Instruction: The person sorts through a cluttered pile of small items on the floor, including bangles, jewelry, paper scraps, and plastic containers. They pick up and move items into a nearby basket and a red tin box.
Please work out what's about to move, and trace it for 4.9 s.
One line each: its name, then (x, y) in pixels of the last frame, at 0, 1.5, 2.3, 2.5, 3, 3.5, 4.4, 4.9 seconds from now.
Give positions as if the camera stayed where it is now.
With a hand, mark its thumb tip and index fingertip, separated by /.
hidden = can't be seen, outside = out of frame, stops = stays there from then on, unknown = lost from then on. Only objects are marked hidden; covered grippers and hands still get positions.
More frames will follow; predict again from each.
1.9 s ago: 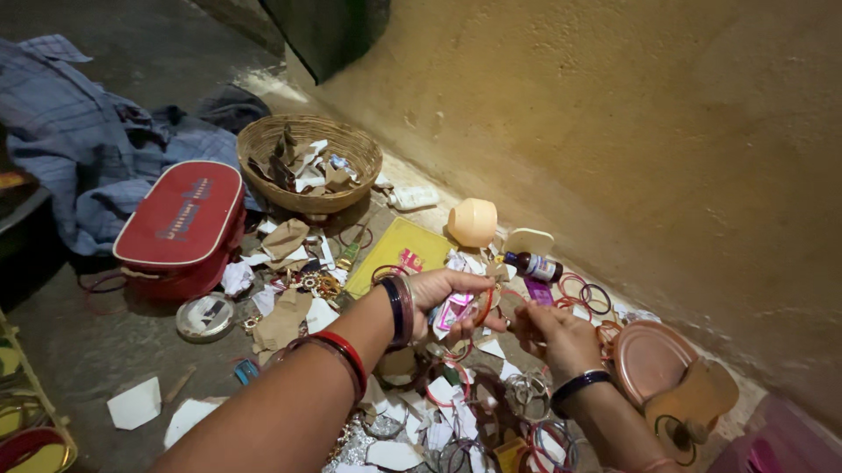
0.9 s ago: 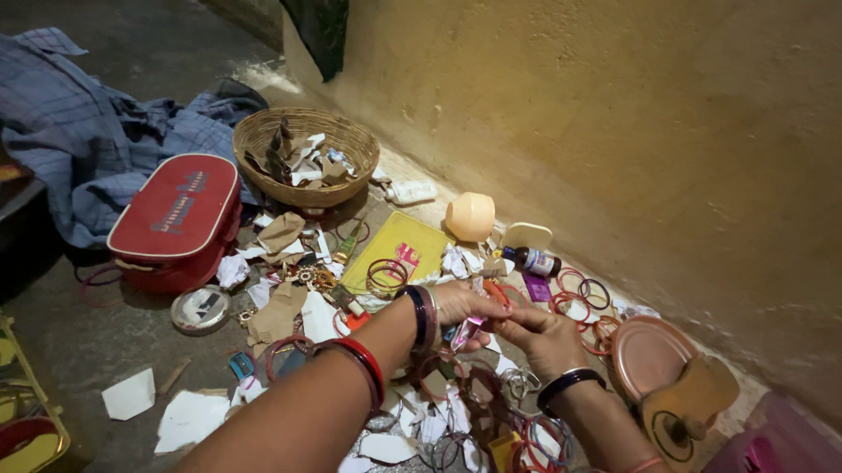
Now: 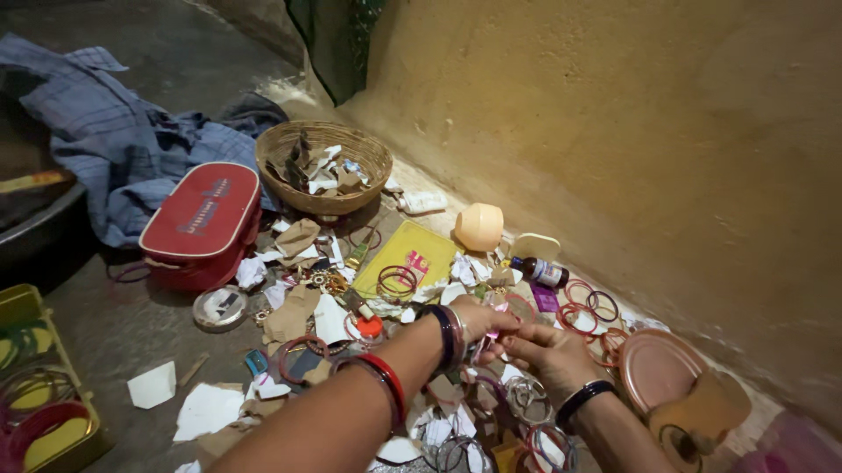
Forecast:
pink and white wrappers: (484, 343) (230, 215) (185, 201) (194, 231) (176, 215) (129, 192) (208, 217) (329, 262)
bunch of orange-red bangles: (513, 310) hidden (199, 207) (192, 208) (170, 186) (131, 169) (215, 194) hidden
red case with white trim: (203, 219) (190, 196) (209, 195) (209, 200) (201, 193) (199, 184) (211, 217) (211, 217)
left hand: (520, 321)/(513, 331) (234, 226)/(225, 219) (192, 218)/(182, 202) (192, 245)/(181, 227) (176, 211)/(162, 209) (147, 189)/(133, 182) (221, 212)/(204, 211) (349, 264)/(344, 270)
right hand: (510, 342)/(505, 338) (298, 281)/(302, 284) (220, 242)/(225, 235) (224, 237)/(226, 233) (210, 208)/(214, 201) (174, 239)/(162, 217) (268, 239)/(255, 228) (408, 280)/(397, 273)

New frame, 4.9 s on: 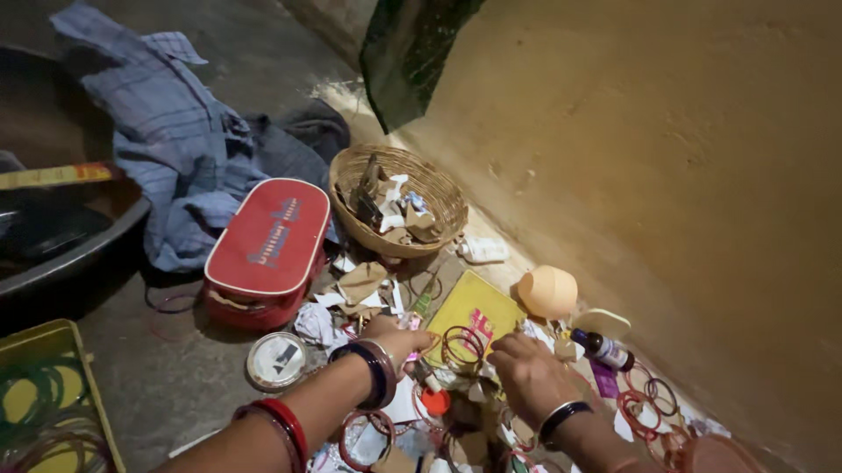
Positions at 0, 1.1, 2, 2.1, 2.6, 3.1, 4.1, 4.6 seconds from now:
pink and white wrappers: (409, 328) (421, 365) (377, 368) (370, 360) (391, 382) (447, 387) (459, 385) (347, 345)
bunch of orange-red bangles: hidden (436, 365) (389, 367) (389, 369) (399, 392) hidden hidden hidden
left hand: (433, 337)/(423, 340) (435, 381)/(439, 371) (396, 380)/(393, 372) (397, 385)/(392, 372) (406, 395)/(393, 383) (444, 403)/(449, 384) (470, 411)/(462, 393) (361, 366)/(354, 365)
right hand: (506, 374)/(493, 361) (519, 423)/(522, 408) (441, 450)/(449, 437) (429, 445)/(433, 432) (462, 419)/(460, 418) (511, 420)/(505, 413) (516, 408)/(507, 408) (422, 360)/(417, 360)

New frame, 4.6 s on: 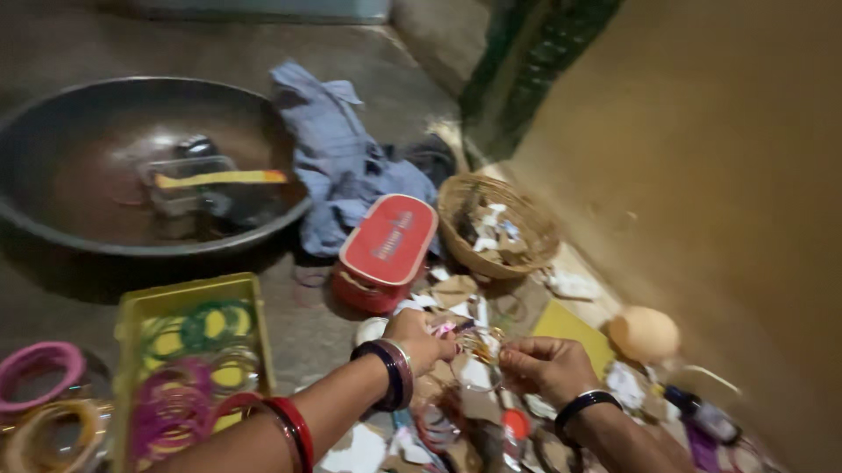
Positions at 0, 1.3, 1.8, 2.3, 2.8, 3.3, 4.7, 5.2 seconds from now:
pink and white wrappers: (445, 328) (175, 304) (302, 299) hidden hidden hidden (424, 383) (427, 384)
red bangles: (440, 428) (440, 428) (440, 428) (440, 428) (447, 403) (447, 406) (472, 405) hidden
left hand: (454, 348)/(447, 348) (173, 318)/(169, 311) (310, 302)/(309, 300) (423, 385)/(410, 375) (433, 394)/(423, 392) (427, 390)/(420, 394) (443, 362)/(444, 374) (444, 360)/(449, 368)
right hand: (507, 356)/(501, 357) (243, 321)/(242, 318) (364, 326)/(362, 322) (449, 419)/(451, 407) (437, 442)/(435, 416) (440, 437)/(444, 423) (471, 409)/(476, 409) (465, 411)/(472, 411)

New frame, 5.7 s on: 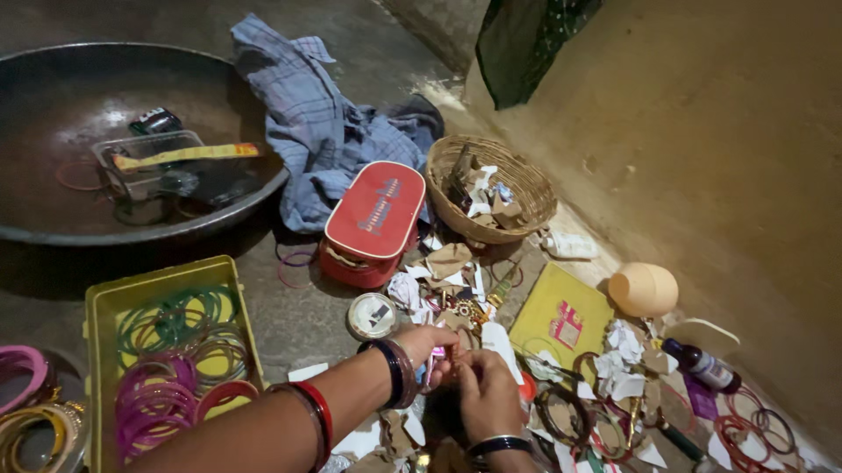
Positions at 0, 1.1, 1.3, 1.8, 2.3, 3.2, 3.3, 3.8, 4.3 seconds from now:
pink and white wrappers: (435, 359) (458, 356) (467, 358) (477, 366) (477, 362) (478, 368) (479, 373) (439, 359) (308, 296)
bunch of orange-red bangles: (454, 352) hidden hidden hidden hidden (494, 355) (497, 359) (463, 333) (324, 290)
small orange-lidded container: (526, 386) (534, 373) (553, 379) (570, 395) (581, 405) (546, 409) (548, 409) (516, 376) (382, 333)
left hand: (458, 336)/(456, 350) (484, 350)/(477, 362) (492, 351)/(488, 365) (502, 358)/(500, 372) (502, 356)/(500, 372) (510, 365)/(503, 369) (514, 367)/(499, 369) (479, 340)/(474, 346) (347, 301)/(330, 307)
right hand: (464, 367)/(468, 362) (538, 391)/(540, 389) (571, 398)/(558, 386) (595, 407)/(561, 381) (607, 402)/(550, 389) (557, 411)/(544, 372) (549, 414)/(544, 376) (529, 367)/(519, 354) (398, 311)/(390, 304)

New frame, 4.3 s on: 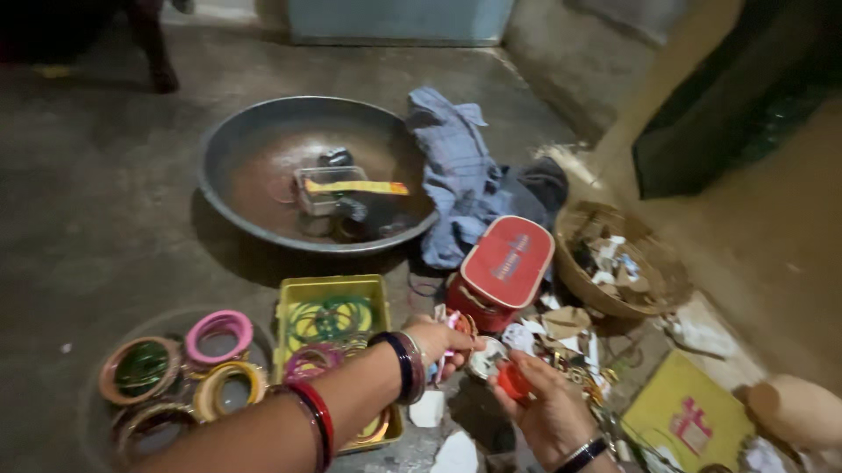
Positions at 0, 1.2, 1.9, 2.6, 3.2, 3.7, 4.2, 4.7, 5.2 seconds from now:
pink and white wrappers: (450, 331) (653, 416) outside outside outside outside outside (566, 357) (369, 229)
bunch of orange-red bangles: (464, 328) (673, 406) outside outside outside outside outside (649, 380) (413, 208)
small orange-lidded container: (513, 381) (721, 452) outside outside hidden hidden hidden hidden hidden
left hand: (484, 343)/(468, 345) (713, 427)/(689, 422) outside outside outside outside outside (568, 293)/(606, 345) (323, 176)/(370, 194)
right hand: (526, 364)/(513, 355) (708, 464)/(706, 420) outside outside outside outside outside (746, 363)/(638, 348) (453, 168)/(397, 189)

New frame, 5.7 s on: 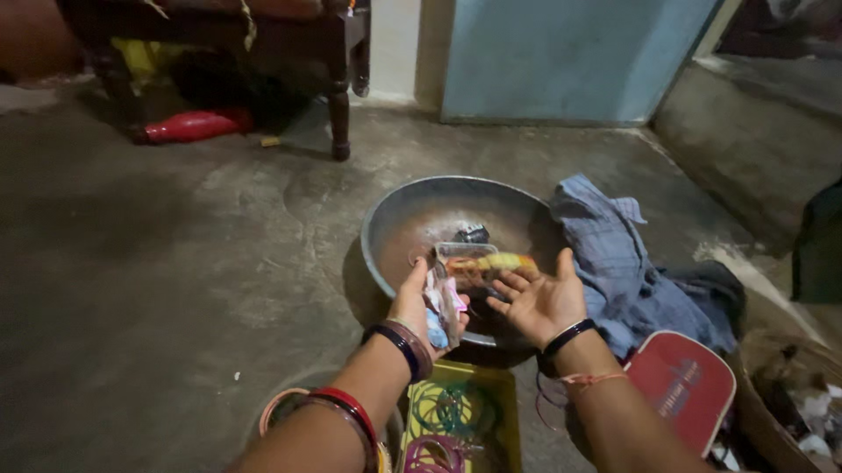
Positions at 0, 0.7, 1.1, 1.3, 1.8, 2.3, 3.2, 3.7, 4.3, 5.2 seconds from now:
pink and white wrappers: (443, 306) (723, 465) outside outside (820, 405) stops
crumpled brown paper: outside outside outside outside outside outside outside outside (732, 472) outside
left hand: (416, 258)/(452, 279) (744, 409)/(750, 415) outside (754, 426)/(760, 441) (727, 458)/(718, 464) outside outside outside/(741, 469) outside/(726, 456) outside
right hand: (567, 250)/(512, 268) (798, 452)/(765, 412) outside outside outside outside outside outside outside outside

